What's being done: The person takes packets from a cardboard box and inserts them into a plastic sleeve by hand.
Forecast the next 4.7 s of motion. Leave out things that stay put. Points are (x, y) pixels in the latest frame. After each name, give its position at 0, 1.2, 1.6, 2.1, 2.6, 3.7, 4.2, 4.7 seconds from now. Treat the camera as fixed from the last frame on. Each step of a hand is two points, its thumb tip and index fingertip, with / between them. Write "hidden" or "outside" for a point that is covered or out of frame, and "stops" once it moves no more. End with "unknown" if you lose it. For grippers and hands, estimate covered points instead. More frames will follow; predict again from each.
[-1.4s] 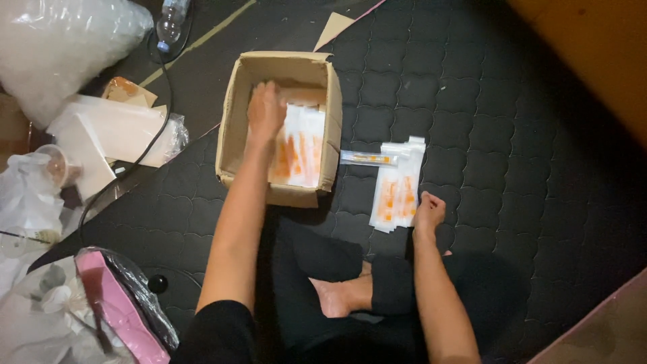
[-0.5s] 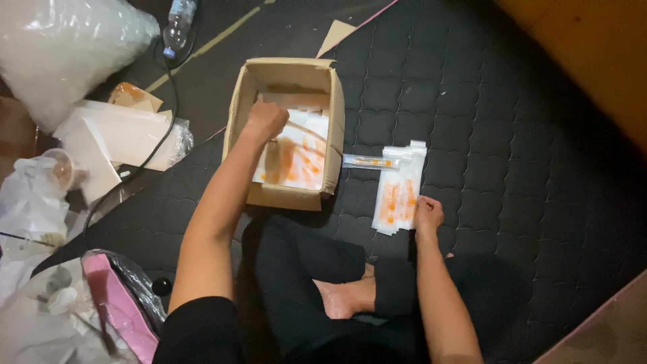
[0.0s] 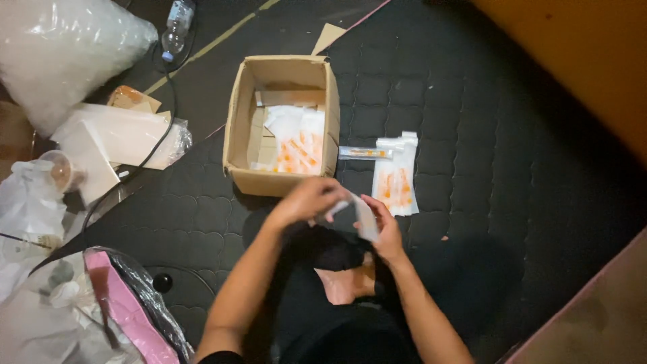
translucent plastic sleeve with orange print: (356, 209) (365, 205) (366, 204) (366, 205) (375, 228) (376, 204) stops
left hand: (344, 195)/(347, 198) (326, 202)/(326, 201) (328, 201)/(328, 201) (327, 201)/(327, 202) (353, 254)/(352, 246) (376, 157)/(373, 159) stops
right hand: (353, 225)/(364, 194) (403, 200)/(404, 204) (404, 201)/(404, 204) (404, 200)/(404, 203) (395, 197)/(394, 200) (370, 235)/(369, 244) stops

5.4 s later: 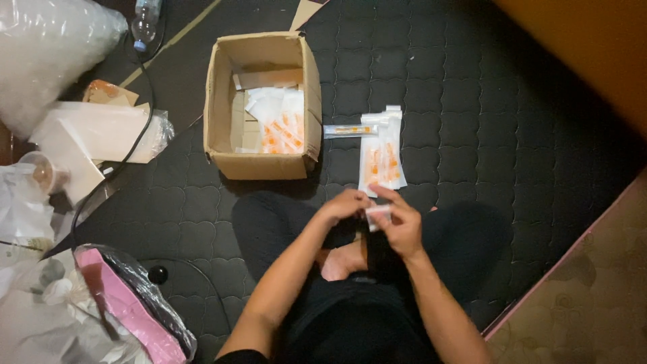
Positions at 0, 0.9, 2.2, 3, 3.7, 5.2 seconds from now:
translucent plastic sleeve with orange print: (377, 214) (365, 198) (359, 174) (375, 184) (359, 188) (376, 202)
left hand: (371, 204)/(371, 208) (363, 161)/(363, 162) (356, 134)/(355, 138) (337, 181)/(337, 183) (321, 193)/(320, 194) (359, 235)/(355, 231)
right hand: (367, 214)/(368, 214) (377, 176)/(360, 176) (372, 217)/(356, 219) (403, 196)/(403, 194) (395, 184)/(394, 187) (396, 164)/(393, 161)

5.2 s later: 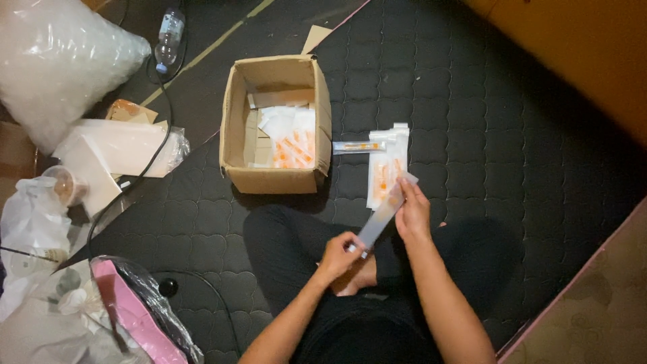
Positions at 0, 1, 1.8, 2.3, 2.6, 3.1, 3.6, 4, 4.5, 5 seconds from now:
translucent plastic sleeve with orange print: (382, 215) (373, 198) (372, 203) (373, 203) (374, 202) (378, 206) (374, 208) (383, 210) (378, 203) (383, 203)
left hand: (365, 248)/(362, 244) (368, 151)/(363, 157) (368, 157)/(365, 158) (370, 157)/(368, 156) (369, 157)/(367, 157) (364, 163)/(364, 163) (357, 215)/(356, 213) (340, 212)/(340, 211) (329, 203)/(327, 205) (336, 202)/(336, 204)
right hand: (402, 178)/(399, 176) (366, 210)/(366, 220) (374, 230)/(368, 231) (375, 230)/(369, 231) (376, 230)/(369, 230) (386, 231)/(383, 229) (370, 218)/(364, 215) (381, 202)/(375, 205) (404, 197)/(399, 196) (407, 196)/(402, 196)

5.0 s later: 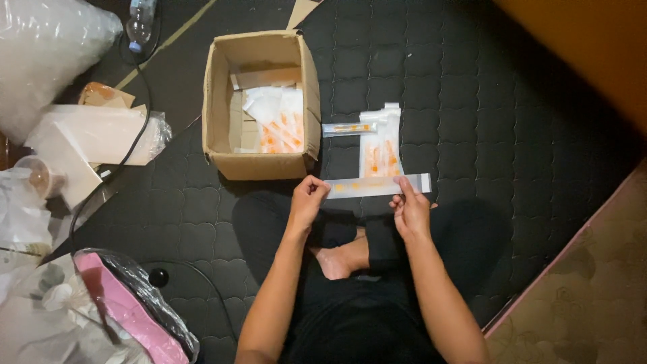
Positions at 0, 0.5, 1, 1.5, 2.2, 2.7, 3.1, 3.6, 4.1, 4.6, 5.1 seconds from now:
translucent plastic sleeve with orange print: (377, 186) (377, 185) (386, 196) (370, 200) (360, 173) (363, 176) (370, 182) (372, 191) (388, 183) (386, 178) (381, 167)
narrow clear packet with orange contents: (350, 128) (350, 128) (350, 128) (350, 128) (350, 128) (350, 128) (350, 128) (350, 128) (348, 134) (353, 143) (353, 135)
left hand: (329, 186)/(329, 188) (329, 187)/(327, 184) (341, 209)/(344, 203) (370, 167)/(371, 168) (356, 128)/(351, 142) (365, 133)/(364, 138) (375, 145)/(373, 155) (382, 148)/(378, 158) (357, 143)/(354, 134) (347, 147)/(346, 144) (348, 145)/(345, 137)
right hand: (401, 178)/(395, 178) (402, 179)/(401, 183) (403, 180)/(399, 174) (375, 174)/(365, 178) (370, 216)/(359, 219) (367, 220)/(355, 221) (373, 215)/(386, 206) (375, 186)/(376, 177) (388, 186)/(392, 177) (385, 183)/(389, 175) (372, 169)/(379, 174)

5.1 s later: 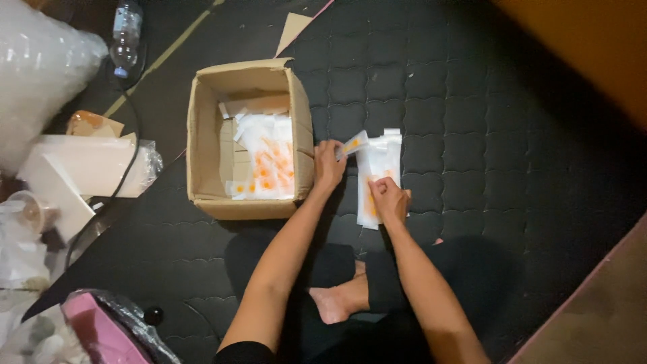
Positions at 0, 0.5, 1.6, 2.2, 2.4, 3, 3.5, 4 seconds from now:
translucent plastic sleeve with orange print: hidden hidden hidden (257, 145) (247, 118) (371, 211) (388, 220) (382, 228)
narrow clear packet with orange contents: (348, 148) (351, 156) (339, 160) stops
left hand: (343, 157)/(340, 149) (340, 158)/(341, 155) (258, 151)/(261, 133) (247, 143)/(247, 143) (241, 127)/(241, 128) (342, 219)/(345, 216) (331, 220)/(331, 209) (344, 223)/(341, 225)
right hand: (369, 183)/(377, 187) (378, 178)/(384, 194) (401, 177)/(401, 182) (400, 174)/(400, 177) (396, 176)/(399, 176) (351, 210)/(347, 204) (375, 212)/(370, 212) (344, 222)/(346, 226)

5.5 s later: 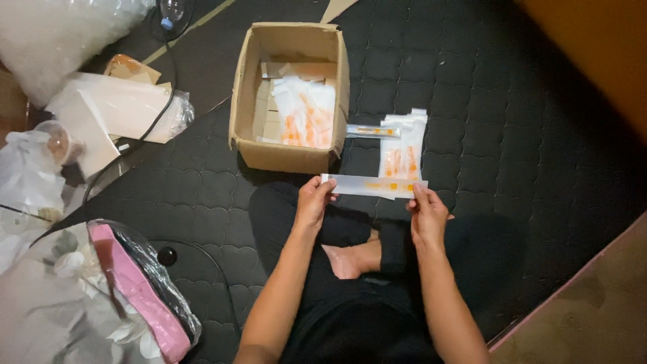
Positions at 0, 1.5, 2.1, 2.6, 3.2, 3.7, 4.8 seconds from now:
translucent plastic sleeve with orange print: (374, 186) (377, 181) (378, 181) (378, 181) (397, 178) (379, 197) (386, 187)
left hand: (335, 181)/(332, 184) (381, 130)/(378, 136) (380, 129)/(376, 135) (381, 129)/(378, 135) (351, 162)/(352, 160) (361, 195)/(362, 195) (339, 183)/(339, 185)
right hand: (415, 184)/(415, 189) (374, 217)/(371, 215) (376, 215)/(374, 217) (377, 215)/(375, 217) (429, 191)/(427, 193) (363, 190)/(359, 201) (421, 184)/(418, 185)

